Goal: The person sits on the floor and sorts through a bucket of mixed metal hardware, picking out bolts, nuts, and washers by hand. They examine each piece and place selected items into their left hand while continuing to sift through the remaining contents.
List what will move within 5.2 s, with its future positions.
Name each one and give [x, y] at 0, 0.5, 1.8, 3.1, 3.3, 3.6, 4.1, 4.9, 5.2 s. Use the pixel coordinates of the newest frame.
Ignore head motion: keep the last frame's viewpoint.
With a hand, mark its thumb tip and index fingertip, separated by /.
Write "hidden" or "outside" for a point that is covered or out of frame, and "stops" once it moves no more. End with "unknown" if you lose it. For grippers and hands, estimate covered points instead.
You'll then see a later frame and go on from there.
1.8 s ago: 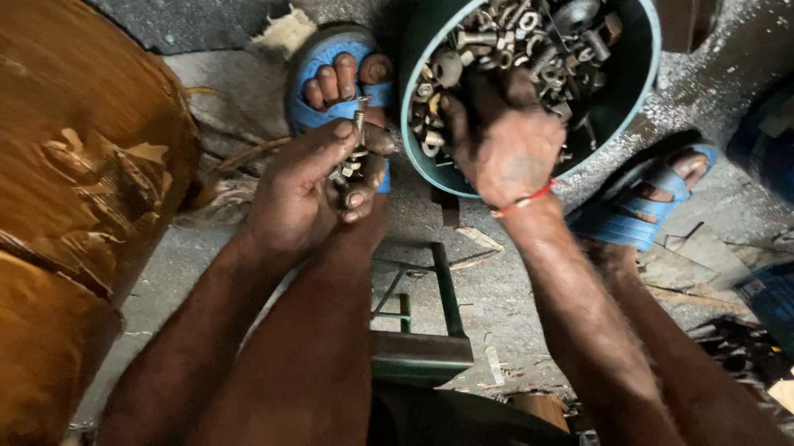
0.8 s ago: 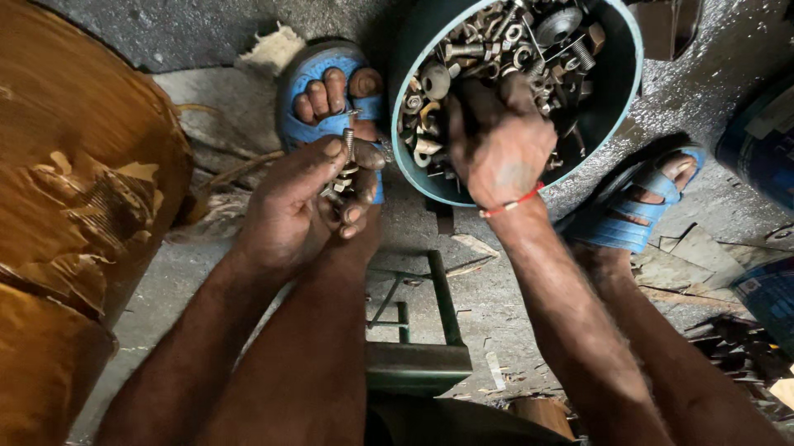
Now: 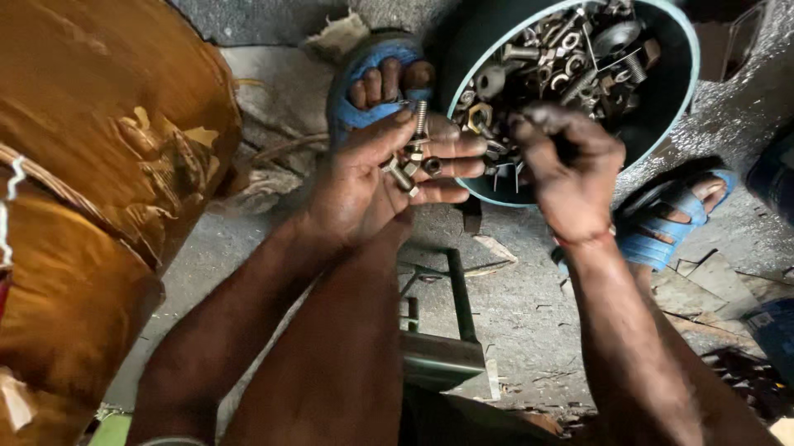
handful of bolts, nuts and washers: [413, 161] [416, 170] [422, 170] [426, 181] [421, 183] stops
left hand: [404, 125]/[456, 137] [408, 125]/[461, 146] [417, 137]/[450, 160] [415, 139]/[460, 159] [417, 146]/[453, 167] [416, 139]/[456, 161] [406, 135]/[460, 150] [411, 140]/[455, 157] [412, 143]/[449, 154]
right hand: [529, 131]/[518, 128] [546, 191]/[533, 186] [547, 63]/[550, 32] [503, 200]/[508, 184] [470, 250]/[469, 231] [544, 165]/[534, 155] [533, 76]/[538, 20] [552, 74]/[552, 69] [545, 81]/[558, 60]

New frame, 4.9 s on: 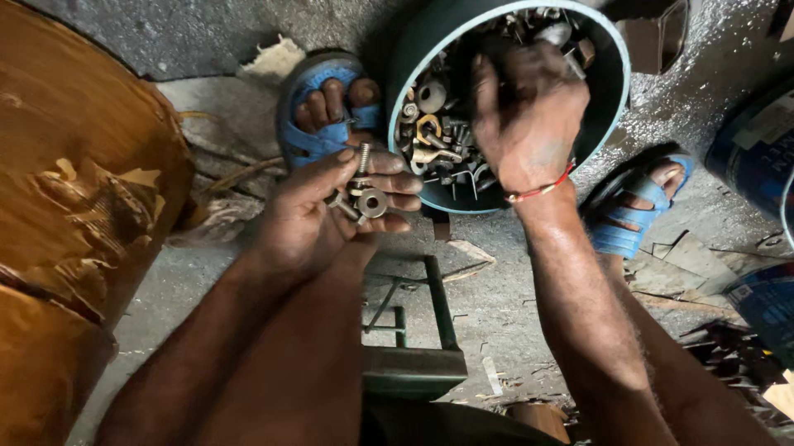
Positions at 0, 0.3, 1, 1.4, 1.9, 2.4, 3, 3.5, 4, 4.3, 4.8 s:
handful of bolts, nuts and washers: [361, 196] [357, 196] [356, 198] [364, 201] [364, 200] [367, 193] [366, 211] [358, 203] [360, 194] [349, 187] [349, 186]
left hand: [342, 157]/[394, 167] [342, 159]/[387, 165] [338, 161]/[386, 173] [348, 171]/[394, 177] [345, 170]/[390, 178] [386, 213]/[396, 197] [396, 234]/[403, 221] [386, 224]/[393, 215] [385, 217]/[390, 204] [377, 212]/[383, 198] [375, 213]/[382, 198]
right hand: [485, 71]/[486, 65] [480, 78]/[488, 56] [460, 48]/[475, 21] [453, 49]/[471, 32] [461, 44]/[481, 26] [477, 170]/[472, 157] [431, 211]/[451, 182] [432, 140]/[440, 93] [426, 137]/[428, 77] [478, 143]/[509, 64] [465, 152]/[461, 127]

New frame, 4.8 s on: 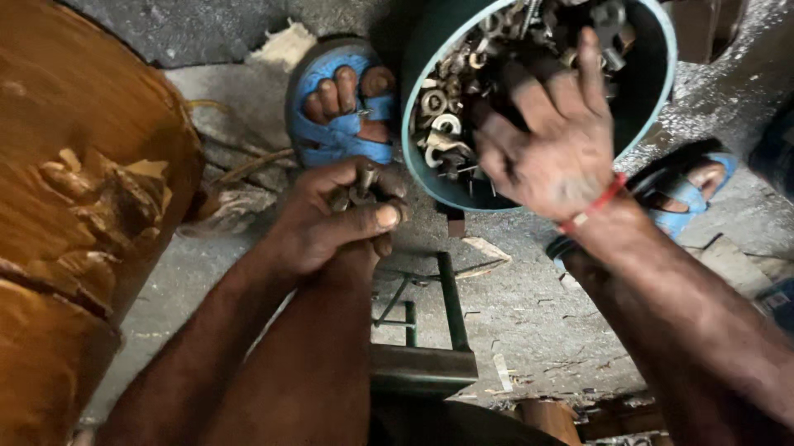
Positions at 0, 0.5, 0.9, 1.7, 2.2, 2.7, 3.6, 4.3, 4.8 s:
handful of bolts, nuts and washers: [361, 188] [357, 191] [354, 190] [347, 185] [357, 182] [344, 177] [362, 197] [364, 197] [347, 197]
left hand: [388, 218]/[396, 201] [388, 216]/[395, 204] [387, 214]/[394, 200] [378, 209]/[385, 196] [391, 207]/[397, 190] [382, 198]/[383, 183] [413, 231]/[406, 202] [379, 205]/[407, 207] [326, 172]/[389, 150]
right hand: [488, 150]/[485, 123] [465, 132]/[475, 108] [485, 175]/[486, 123] [467, 135]/[478, 115] [462, 116]/[455, 79] [475, 130]/[482, 114] [436, 233]/[444, 183] [467, 261]/[456, 230] [506, 179]/[494, 172]

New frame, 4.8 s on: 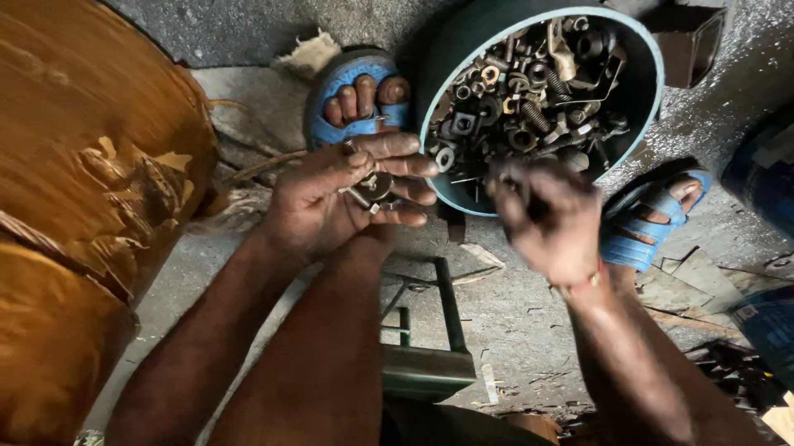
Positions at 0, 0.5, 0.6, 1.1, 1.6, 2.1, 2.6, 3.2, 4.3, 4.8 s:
handful of bolts, nuts and washers: [371, 188] [355, 182] [356, 180] [357, 175] [367, 186] [404, 190] [397, 186] [391, 190] [396, 182] [408, 175]
flat steel washer: hidden hidden hidden hidden [515, 178] [458, 204] [453, 199] hidden hidden hidden
left hand: [355, 164]/[411, 147] [348, 151]/[396, 152] [351, 149]/[398, 151] [348, 141]/[397, 149] [363, 155]/[411, 158] [440, 209]/[456, 184] [435, 199]/[446, 177] [382, 146]/[448, 149] [350, 117]/[422, 149] [364, 117]/[447, 141]
right hand: [509, 183]/[499, 175] [553, 98]/[542, 75] [519, 109]/[516, 75] [584, 116]/[595, 119] [534, 186]/[525, 165] [469, 220]/[474, 200] [494, 219]/[500, 207] [507, 202]/[502, 205] [455, 221]/[460, 199] [599, 198]/[491, 177]

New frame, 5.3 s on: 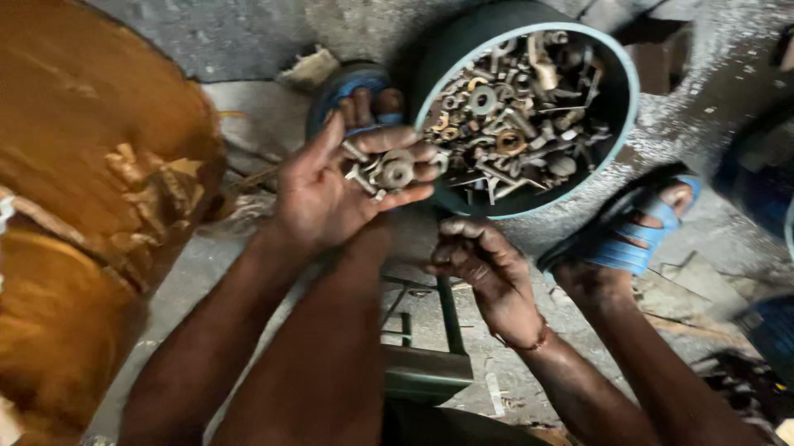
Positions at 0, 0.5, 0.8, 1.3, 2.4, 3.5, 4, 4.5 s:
handful of bolts, nuts and washers: [382, 171] [367, 165] [367, 159] [331, 157] [366, 179] [219, 15] hidden hidden
few steel hex nuts: [478, 231] [469, 238] [455, 234] hidden hidden hidden [673, 224] hidden
left hand: [329, 117]/[409, 135] [314, 110]/[401, 129] [311, 109]/[402, 116] [287, 104]/[345, 146] [327, 129]/[387, 131] outside outside/[346, 12] [393, 174]/[418, 154]
right hand: [459, 256]/[448, 230] [448, 248]/[444, 224] [439, 255]/[443, 222] [482, 209]/[483, 196] [460, 144]/[463, 123] [583, 113]/[560, 118] [676, 229]/[662, 217] [424, 260]/[414, 228]

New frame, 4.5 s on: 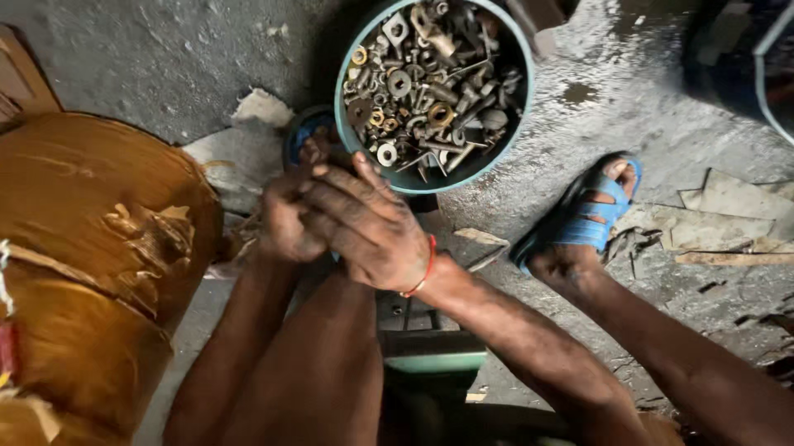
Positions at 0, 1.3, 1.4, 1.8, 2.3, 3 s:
handful of bolts, nuts and washers: hidden [308, 207] [319, 205] [323, 207] [330, 220] [324, 226]
left hand: [305, 166]/[328, 141] [285, 163]/[315, 183] [296, 161]/[326, 180] [303, 172]/[330, 194] [310, 178]/[336, 199] [302, 181]/[331, 204]
right hand: [341, 236]/[308, 206] [469, 95]/[526, 5] [426, 114]/[456, 29] [475, 123]/[527, 58] [385, 175]/[419, 93] [396, 151]/[455, 84]

